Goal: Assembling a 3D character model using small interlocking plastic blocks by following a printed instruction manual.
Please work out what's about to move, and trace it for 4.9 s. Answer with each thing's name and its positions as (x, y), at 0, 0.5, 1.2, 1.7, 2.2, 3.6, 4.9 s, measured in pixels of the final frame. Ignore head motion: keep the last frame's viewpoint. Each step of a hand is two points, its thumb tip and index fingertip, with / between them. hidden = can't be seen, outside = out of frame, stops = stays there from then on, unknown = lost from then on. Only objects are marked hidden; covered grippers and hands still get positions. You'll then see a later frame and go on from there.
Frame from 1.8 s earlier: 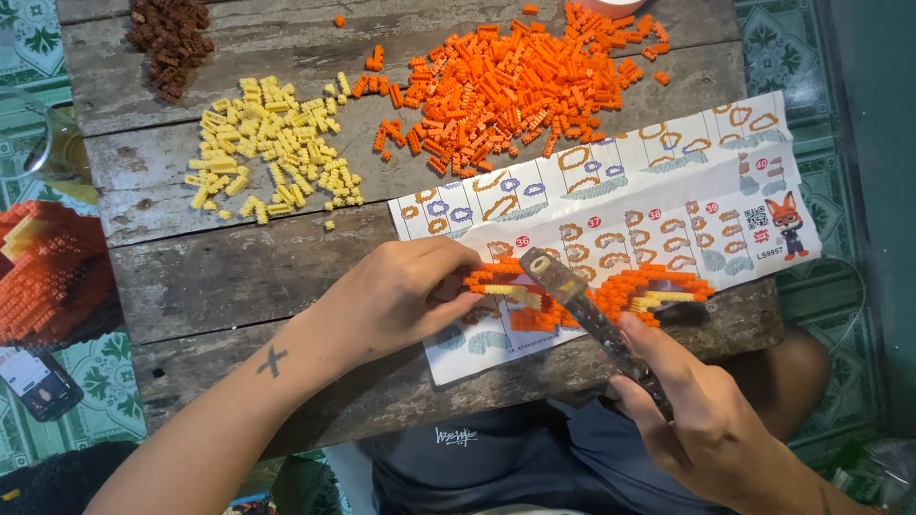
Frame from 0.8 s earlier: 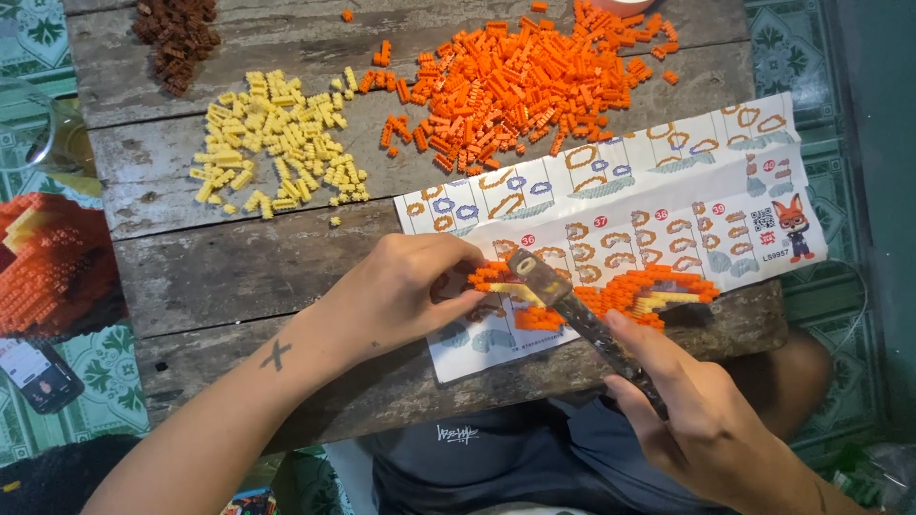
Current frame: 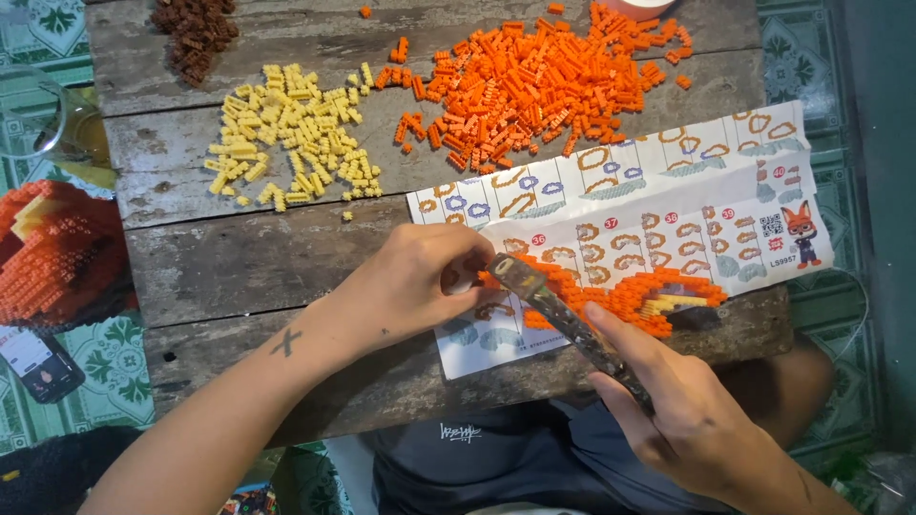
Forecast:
small paint-spattered hammer: (575, 329) (562, 335) (580, 343) (593, 345) (602, 348) (613, 390) (633, 384)
left hand: (496, 295)/(487, 268) (493, 292)/(487, 271) (479, 286)/(488, 269) stops
right hand: (598, 383)/(603, 313) (586, 388)/(584, 319) (607, 403)/(604, 340) (617, 408)/(620, 335) (624, 412)/(623, 333) (631, 451)/(642, 374) (647, 442)/(662, 366)

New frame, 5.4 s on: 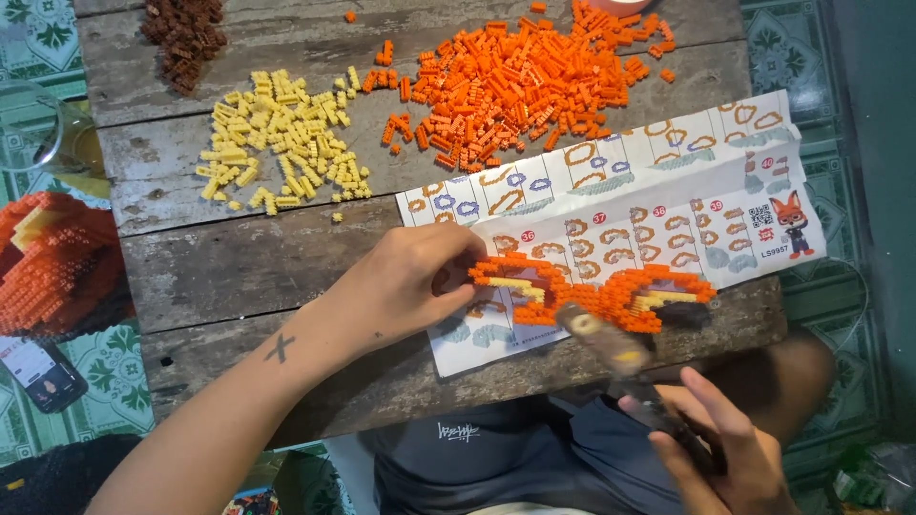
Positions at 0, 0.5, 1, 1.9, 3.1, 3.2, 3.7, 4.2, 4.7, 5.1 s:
small paint-spattered hammer: (640, 389) (613, 371) (630, 375) (608, 386) (644, 351) (626, 347) (641, 344) (643, 358) (704, 361) (677, 357)
left hand: (470, 284)/(478, 265) (473, 289)/(480, 264) (472, 290)/(480, 266) (469, 287)/(476, 266) (476, 288)/(490, 258) (475, 288)/(488, 258) (472, 288)/(489, 256) (475, 285)/(493, 251) (489, 286)/(493, 248) (489, 292)/(496, 252)
right hand: (657, 441)/(686, 371) (632, 427)/(645, 353) (648, 433)/(669, 358) (634, 442)/(651, 370) (668, 413)/(668, 350) (669, 416)/(656, 359) (674, 405)/(656, 359) (670, 417)/(665, 367) (717, 407)/(717, 357) (691, 408)/(691, 361)

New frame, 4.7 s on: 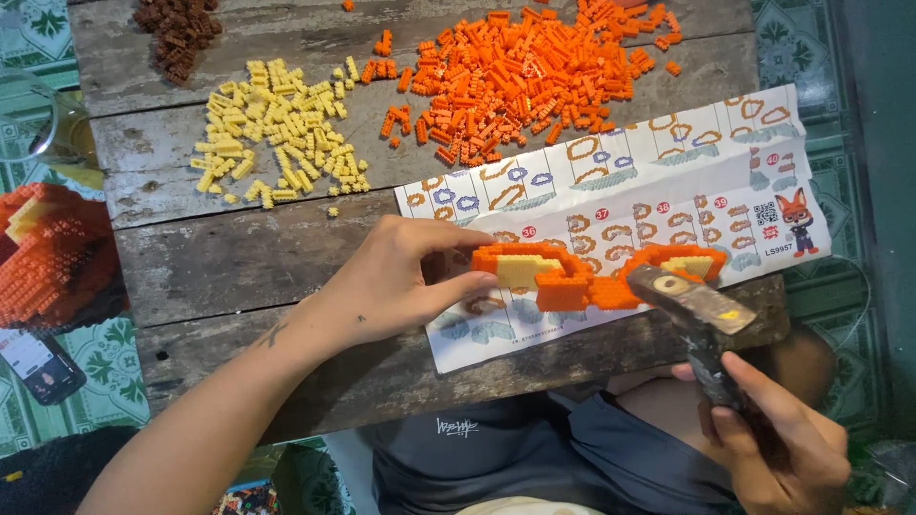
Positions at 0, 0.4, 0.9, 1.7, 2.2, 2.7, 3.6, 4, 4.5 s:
small paint-spattered hammer: (708, 360) (681, 357) (676, 360) (675, 366) (693, 369) (706, 388) (726, 214) (727, 203) (725, 196)
orange and yellow two-loop block assembly: (601, 286) (598, 293) (596, 299) (583, 296) (582, 314) (585, 317) (309, 324) (93, 313) (113, 260)
left hand: (492, 284)/(496, 245) (491, 289)/(499, 249) (486, 288)/(493, 258) (482, 274)/(490, 244) (494, 305)/(494, 285) (493, 308)/(480, 298) (88, 341)/(43, 283) outside (53, 382)/(12, 398)
right hand: (721, 407)/(722, 357) (694, 408)/(695, 361) (690, 406)/(692, 360) (686, 412)/(690, 368) (702, 409)/(710, 370) (709, 422)/(725, 390) (725, 257)/(739, 221) (725, 253)/(739, 213) (728, 251)/(738, 211)

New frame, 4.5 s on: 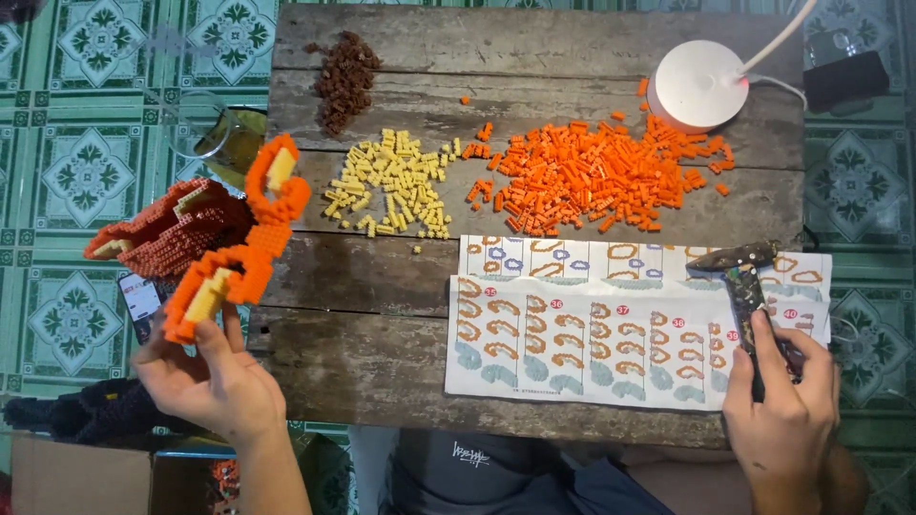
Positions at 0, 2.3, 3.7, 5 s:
orange and yellow two-loop block assembly: (255, 246) (310, 202) stops
small orange block piece: hidden (542, 221) (569, 326) (552, 340)
left hand: (199, 322)/(171, 327) (547, 514)/(545, 506) (520, 352)/(504, 379) (464, 330)/(460, 318)
right hand: (746, 351)/(758, 316) (541, 231)/(548, 215) (575, 340)/(576, 332) (558, 355)/(555, 344)

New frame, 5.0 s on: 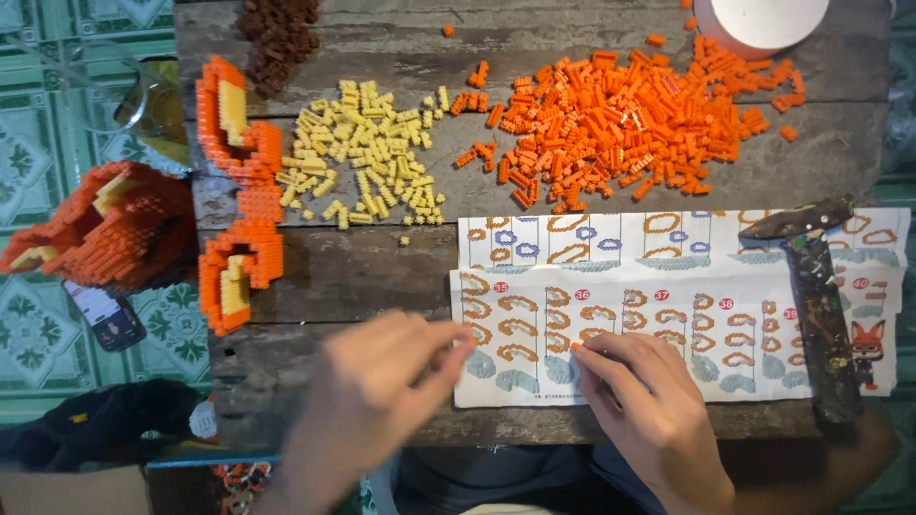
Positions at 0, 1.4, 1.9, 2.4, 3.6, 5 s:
small orange block piece: (577, 346) (494, 354) (494, 355) (485, 370) (500, 382) (505, 381)
left hand: (474, 354)/(468, 340) (489, 362)/(490, 349) (487, 359)/(488, 353) (481, 378)/(475, 372) (496, 391)/(493, 377) (500, 390)/(507, 377)
right hand: (585, 363)/(582, 353) (510, 367)/(505, 360) (509, 363)/(508, 359) (522, 207)/(544, 205) (519, 392)/(515, 378) (534, 198)/(521, 196)

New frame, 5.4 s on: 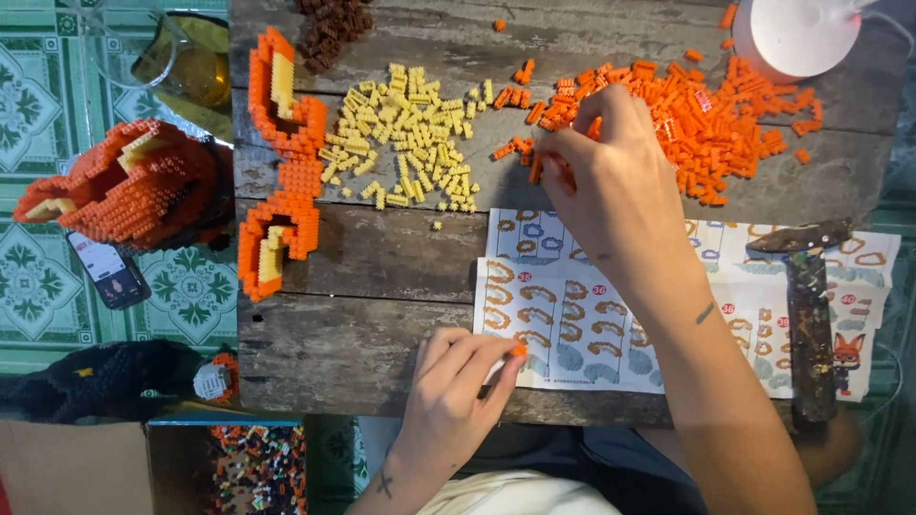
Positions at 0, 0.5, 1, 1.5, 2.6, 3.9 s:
single orange brick: hidden hidden hidden hidden (599, 270) (649, 251)
right hand: (551, 154)/(549, 149) (556, 329)/(556, 324) (533, 354)/(532, 348) (531, 358)/(528, 342) (606, 273)/(602, 269) (581, 313)/(581, 306)

